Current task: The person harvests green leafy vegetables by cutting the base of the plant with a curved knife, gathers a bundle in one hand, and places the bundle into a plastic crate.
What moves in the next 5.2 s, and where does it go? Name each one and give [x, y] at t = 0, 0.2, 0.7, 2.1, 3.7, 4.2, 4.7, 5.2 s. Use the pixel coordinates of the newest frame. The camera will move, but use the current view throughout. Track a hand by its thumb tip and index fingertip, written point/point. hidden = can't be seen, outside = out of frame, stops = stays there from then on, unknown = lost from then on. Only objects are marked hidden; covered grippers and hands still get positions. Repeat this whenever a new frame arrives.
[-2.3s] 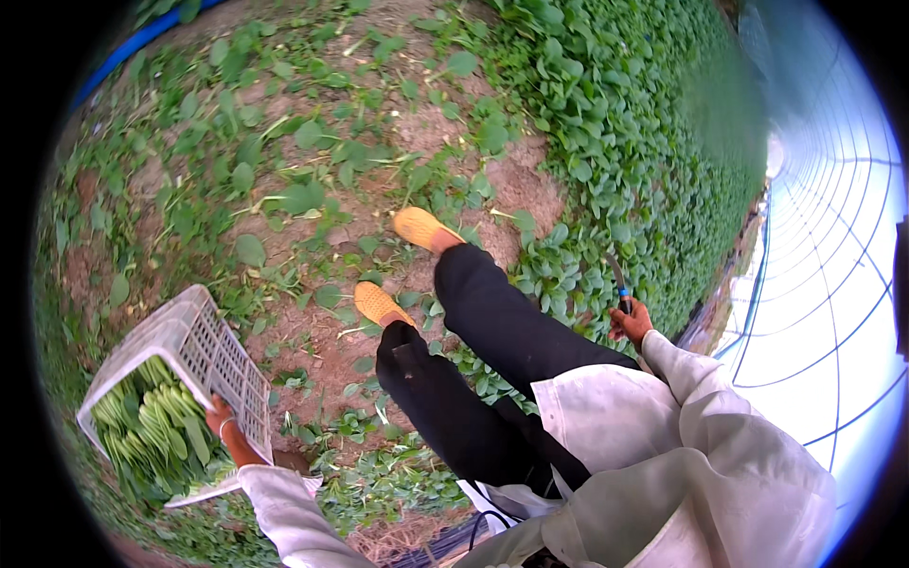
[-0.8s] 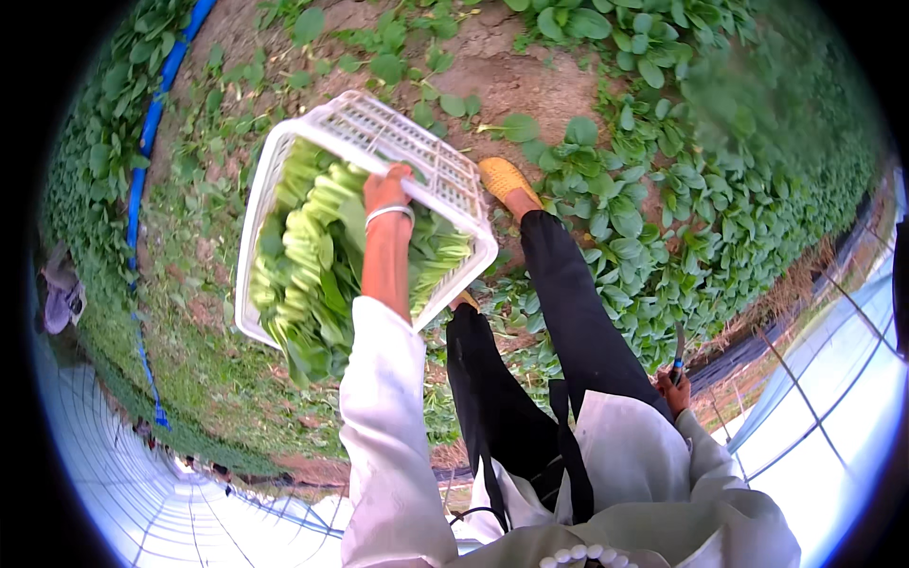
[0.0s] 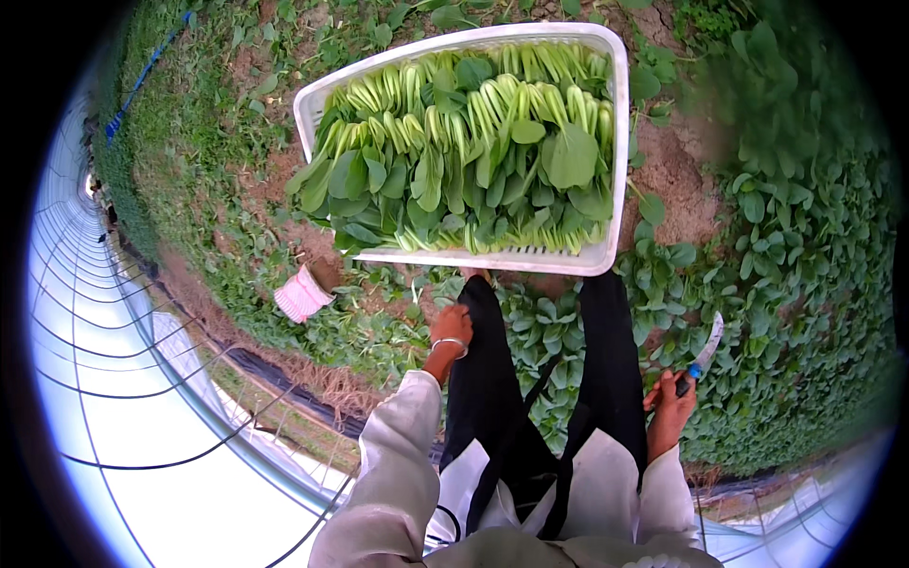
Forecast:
curved knife with blue collar: [700, 362] [663, 346] [637, 327] [609, 292] [231, 283] [234, 294] [250, 306] [306, 385]
small stool with striped cushion and pink ties: [304, 294] [304, 294] [304, 294] [304, 294] [308, 286] [299, 289] [376, 337] [421, 319]
left hand: [470, 313]/[471, 310] [472, 314]/[468, 315] [482, 303]/[480, 301] [482, 300]/[484, 294] [319, 296]/[335, 301] [301, 293]/[316, 296] [376, 338]/[397, 341] [413, 315]/[444, 317]
right hand: [670, 373]/[671, 382] [636, 361]/[641, 371] [613, 346]/[620, 359] [595, 317]/[605, 330] [243, 296]/[244, 291] [245, 300]/[245, 295] [257, 306]/[255, 299] [308, 381]/[305, 377]

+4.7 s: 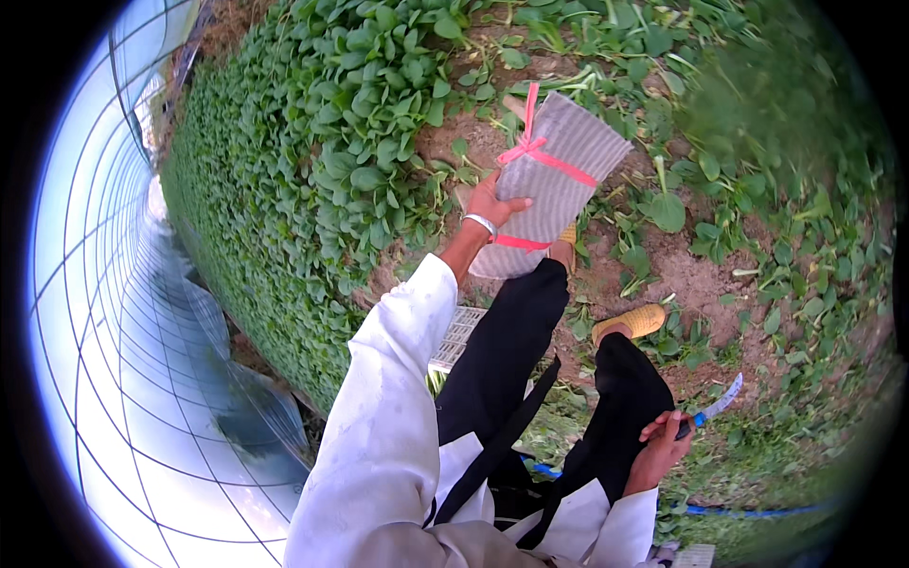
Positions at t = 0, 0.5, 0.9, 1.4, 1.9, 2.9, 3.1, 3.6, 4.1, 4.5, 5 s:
curved knife with blue collar: [709, 412] [645, 245] [329, 45] [281, 59] [316, 69] [461, 48] [475, 42] [451, 39] [446, 39] [450, 40] [442, 44]
small stool with striped cushion and pink ties: [547, 182] [459, 241] [457, 314] [556, 296] [583, 242] hidden hidden hidden hidden hidden hidden
bunch of bok choy: hidden hidden hidden hidden hidden [378, 54] [378, 54] [407, 15] [402, 30] stops
left hand: [528, 203]/[508, 172] [454, 270]/[434, 250] [452, 344]/[441, 326] [492, 347]/[498, 355] [512, 327]/[518, 334] [394, 105]/[398, 96] [452, 67]/[458, 62] [410, 30]/[414, 17] [400, 37]/[402, 33] [401, 42]/[403, 37] [402, 45]/[401, 38]
right hand: [679, 410]/[673, 415] [601, 281]/[609, 294] [329, 93]/[342, 91] [292, 75]/[300, 71] [332, 78]/[337, 76] [464, 55]/[471, 67] [480, 47]/[484, 63] [450, 42]/[460, 52] [448, 42]/[452, 53] stops

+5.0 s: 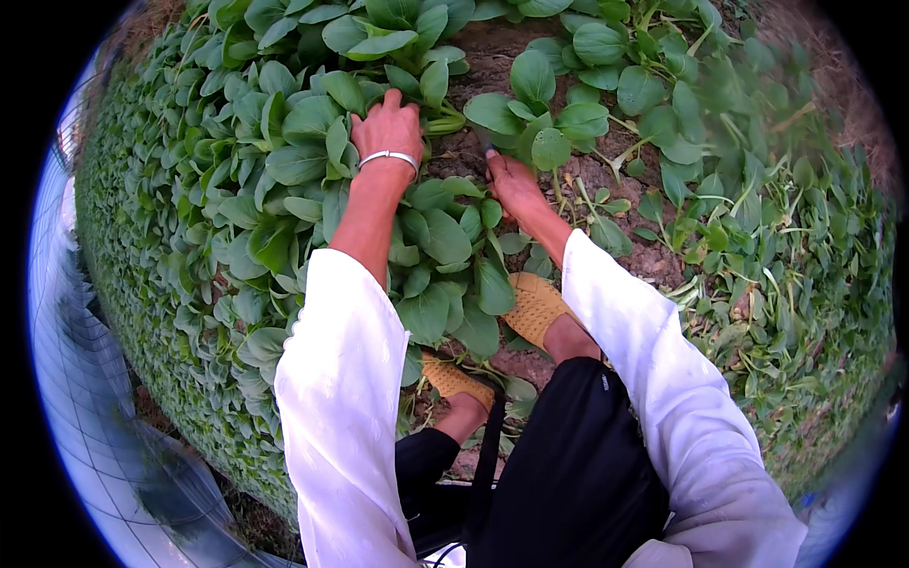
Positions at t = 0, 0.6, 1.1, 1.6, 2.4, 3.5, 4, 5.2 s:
curved knife with blue collar: [486, 145] [527, 177] [636, 175] [621, 203] [680, 182] [611, 195] [575, 170] [649, 129]
bunch of bok choy: [423, 116] [466, 113] [556, 219] [581, 226] [591, 269] [571, 139] [513, 142] [553, 210]
left hand: [415, 129]/[414, 113] [461, 149]/[452, 132] [428, 273]/[409, 238] [536, 257]/[549, 220] [561, 261]/[561, 209] [536, 157]/[536, 132] [514, 158]/[494, 148] [530, 203]/[536, 171]
right hand: [493, 150]/[490, 176] [538, 192]/[529, 217] [603, 236]/[608, 224] [603, 244]/[631, 219] [640, 230]/[653, 227] [612, 216]/[613, 225] [578, 182]/[584, 188] [626, 166]/[630, 174]

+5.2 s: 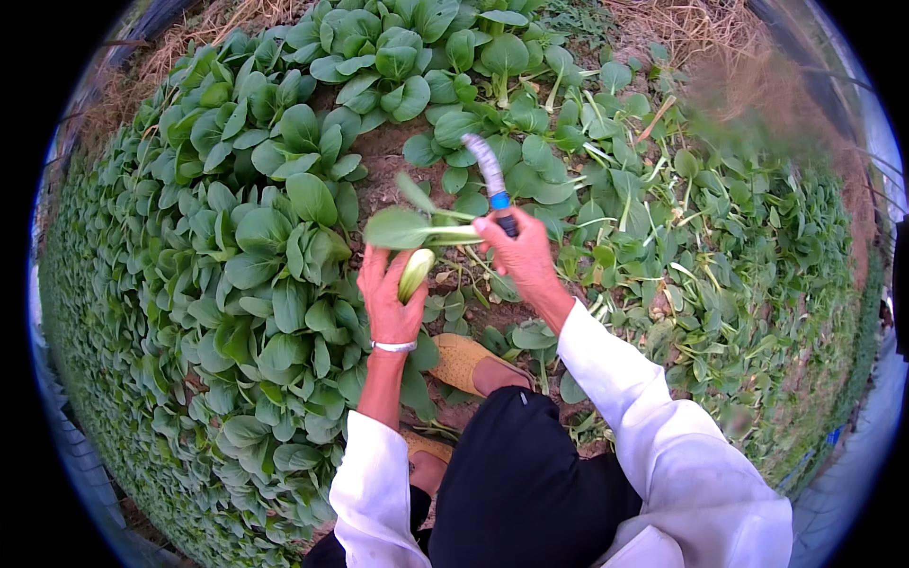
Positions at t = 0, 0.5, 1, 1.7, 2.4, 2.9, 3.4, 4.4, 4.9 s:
curved knife with blue collar: [494, 187] [462, 260] [539, 157] [529, 145] [516, 131] [530, 121] [491, 151] [488, 118] [468, 127]
bunch of bok choy: [415, 274] [445, 339] [528, 125] [454, 132] [424, 178] [360, 218] [428, 238] [447, 121] [434, 121]
left hand: [416, 275]/[412, 249] [438, 344]/[436, 315] [536, 143]/[526, 110] [464, 145]/[448, 136] [451, 183]/[443, 177] [387, 214]/[374, 209] [438, 250]/[423, 215] [425, 121]/[432, 111] [419, 122]/[429, 109]
right hand: [481, 224]/[489, 229] [474, 297]/[482, 306] [541, 163]/[547, 184] [522, 161]/[526, 184] [497, 153]/[494, 161] [525, 155]/[526, 148] [478, 190]/[487, 191] [477, 118]/[482, 133] [467, 125]/[470, 145]

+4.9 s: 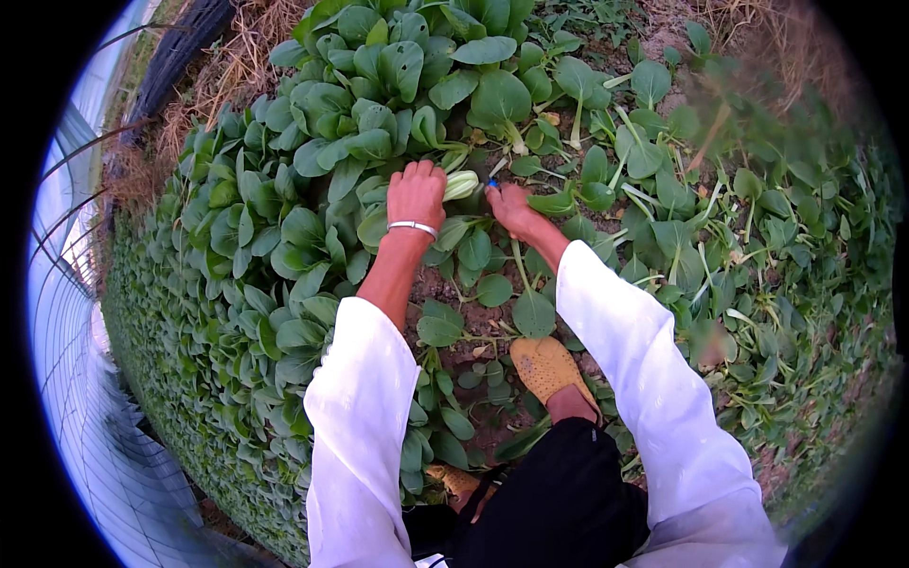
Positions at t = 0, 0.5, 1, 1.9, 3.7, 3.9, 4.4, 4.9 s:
curved knife with blue collar: [493, 179] [497, 150] [515, 154] [441, 177] [479, 138] [413, 193] [406, 206] [463, 160]
bunch of bok choy: [450, 187] [398, 300] [376, 300] [393, 192] [361, 348] [383, 360] [353, 362] [403, 273]
left hand: [435, 191]/[441, 175] [418, 293]/[416, 254] [406, 295]/[396, 258] [374, 194]/[375, 181] [382, 350]/[359, 324] [390, 351]/[376, 316] [367, 356]/[352, 320] [429, 306]/[414, 274]
right hand: [491, 179]/[501, 198] [491, 191]/[475, 181] [496, 195]/[511, 204] [444, 185]/[461, 192] [456, 195]/[463, 177] [411, 248]/[412, 233] [404, 267]/[420, 250] [450, 205]/[466, 212]

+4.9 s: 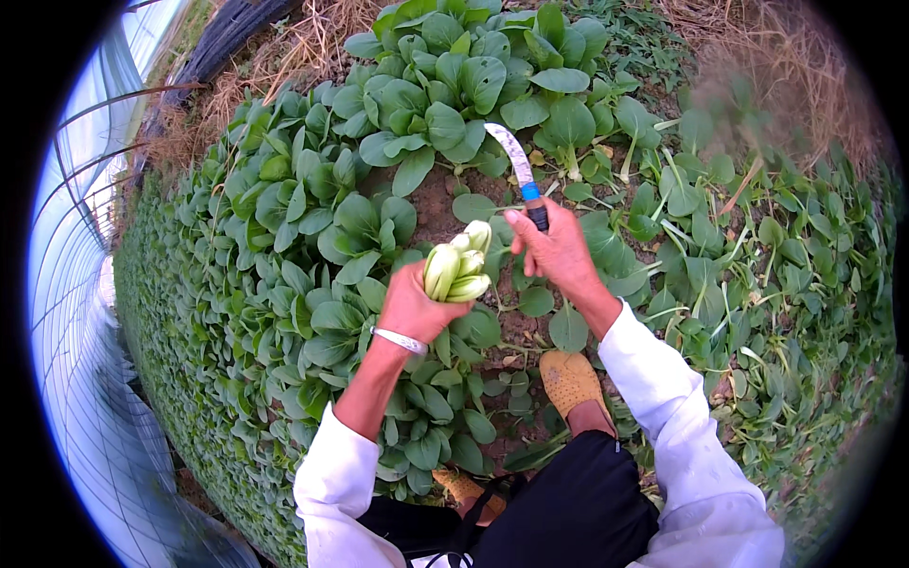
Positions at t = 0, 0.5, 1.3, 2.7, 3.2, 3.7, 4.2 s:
curved knife with blue collar: [524, 177] [533, 158] [517, 152] [540, 163] [516, 140] [458, 161] [492, 185]
bunch of bok choy: [454, 273] [482, 148] [450, 158] [449, 186] [426, 285] [380, 310] [333, 345]
left hand: [476, 307]/[464, 276] [464, 137]/[467, 129] [428, 158]/[436, 141] [427, 189]/[443, 162] [410, 282]/[410, 256] [387, 319]/[363, 278] [329, 349]/[315, 314]
right hand: [509, 216]/[519, 226] [534, 174]/[544, 186] [512, 152]/[521, 156] [514, 164]/[523, 173] [504, 166]/[510, 171] [462, 196]/[459, 202] [491, 191]/[476, 199]

